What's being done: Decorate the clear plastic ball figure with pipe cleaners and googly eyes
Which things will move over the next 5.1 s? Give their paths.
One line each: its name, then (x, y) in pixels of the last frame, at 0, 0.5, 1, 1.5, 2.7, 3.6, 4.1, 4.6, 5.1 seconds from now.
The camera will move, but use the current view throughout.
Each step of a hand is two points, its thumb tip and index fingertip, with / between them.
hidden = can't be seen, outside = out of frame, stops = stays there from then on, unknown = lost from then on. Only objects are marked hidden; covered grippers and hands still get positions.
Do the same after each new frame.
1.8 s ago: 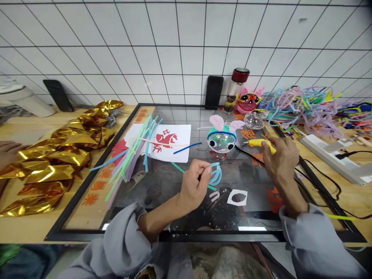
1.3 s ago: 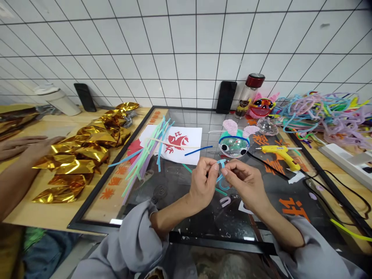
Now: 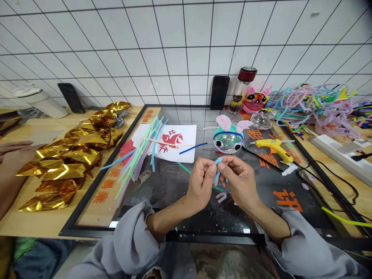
light blue pipe cleaner loop: (217, 168) (218, 169) (219, 170) (219, 168) (214, 171) (212, 165) stops
right hand: (217, 165)/(218, 164) (219, 163)/(219, 161) (220, 163)/(221, 165) (221, 164)/(224, 168) (220, 165)/(221, 169) (222, 164)/(223, 167) (221, 164)/(221, 169) (225, 164)/(221, 168) (221, 164)/(222, 170)

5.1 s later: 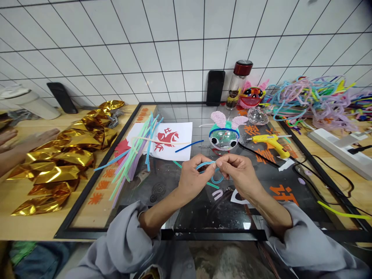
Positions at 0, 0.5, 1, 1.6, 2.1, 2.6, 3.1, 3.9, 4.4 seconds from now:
light blue pipe cleaner loop: (206, 165) (208, 162) (208, 160) (207, 163) (211, 159) (212, 159) (214, 161) (214, 164) (214, 160)
left hand: (215, 164)/(213, 169) (212, 159)/(212, 166) (208, 155)/(208, 162) (212, 158)/(214, 164) (219, 163)/(214, 167) (219, 168)/(213, 150) (215, 167)/(214, 155) (211, 160)/(213, 160) (220, 168)/(208, 151)
right hand: (216, 161)/(217, 168) (220, 158)/(221, 165) (218, 162)/(218, 167) (217, 163)/(219, 167) (221, 161)/(223, 165) (223, 159)/(226, 163) (224, 158)/(227, 164) (223, 160)/(225, 164) (225, 158)/(230, 163)

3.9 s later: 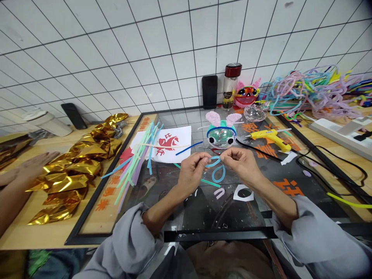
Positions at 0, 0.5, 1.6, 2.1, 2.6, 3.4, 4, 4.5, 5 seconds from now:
light blue pipe cleaner loop: (213, 161) (212, 158) (205, 165) (204, 163) (203, 161) (207, 165) stops
left hand: (209, 158)/(211, 159) (218, 165)/(206, 151) (215, 164)/(214, 165) (212, 162)/(212, 163) (212, 160)/(211, 162) (219, 163)/(210, 164) stops
right hand: (220, 157)/(224, 161) (222, 154)/(228, 160) (214, 160)/(218, 169) (218, 158)/(218, 168) (223, 157)/(227, 167) (215, 163)/(216, 168) (216, 163)/(218, 167) (214, 161)/(219, 169) (217, 155)/(220, 168)

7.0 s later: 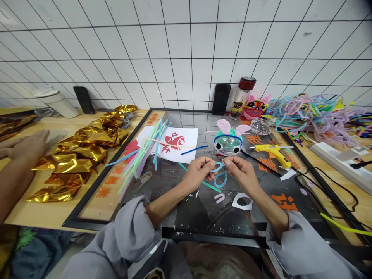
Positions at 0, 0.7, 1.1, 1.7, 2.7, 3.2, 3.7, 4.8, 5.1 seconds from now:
light blue pipe cleaner loop: (216, 167) (219, 161) (216, 164) (220, 159) (218, 161) (217, 160) (219, 161) (236, 149) (235, 149)
left hand: (218, 161)/(214, 167) (213, 156)/(210, 163) (213, 157)/(211, 162) (214, 157)/(211, 162) (217, 167)/(216, 158) (215, 164)/(214, 157) (216, 166)/(216, 158) (236, 155)/(235, 144) (236, 155)/(235, 144)
right hand: (225, 161)/(222, 166) (228, 159)/(229, 164) (224, 162)/(226, 167) (229, 158)/(231, 163) (227, 159)/(228, 164) (226, 160)/(227, 165) (227, 162)/(229, 165) (243, 149)/(244, 151) (242, 149)/(242, 150)

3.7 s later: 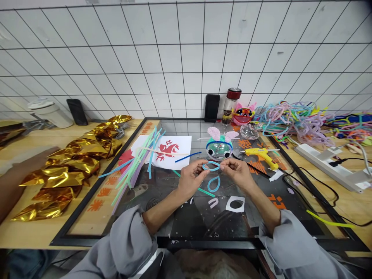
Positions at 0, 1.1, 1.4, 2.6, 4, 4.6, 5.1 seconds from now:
light blue pipe cleaner loop: (212, 166) (226, 153) (226, 154) (225, 153) stops
left hand: (209, 171)/(208, 163) (227, 160)/(225, 149) (227, 159)/(226, 149) (221, 155)/(223, 150) (220, 154)/(221, 151) (218, 155)/(220, 151) (218, 157)/(220, 151)
right hand: (219, 166)/(221, 169) (233, 154)/(234, 155) (232, 153)/(233, 155) (230, 151)/(231, 152) (228, 150)/(229, 147) (228, 150)/(229, 149) (229, 149)/(230, 151)

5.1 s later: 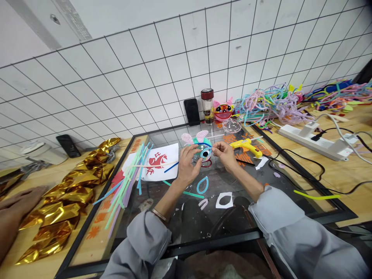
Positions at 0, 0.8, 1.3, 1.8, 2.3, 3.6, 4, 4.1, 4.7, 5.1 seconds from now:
yellow hot glue gun: (246, 145) (246, 145) (246, 145) (246, 145) (246, 145) hidden (243, 132) (238, 136) (226, 148) (225, 149)
light blue pipe cleaner loop: (206, 152) (206, 153) (209, 147) (203, 156) (200, 170) (194, 172) (200, 177) stops
left hand: (201, 158)/(201, 152) (200, 159)/(201, 152) (200, 159)/(201, 151) (199, 166)/(195, 150) (207, 168)/(208, 167) (196, 164)/(204, 164) (203, 168)/(202, 173) stops
right hand: (210, 148)/(213, 149) (212, 151)/(216, 152) (216, 147)/(219, 149) (212, 153)/(215, 155) (207, 167)/(210, 168) unknown

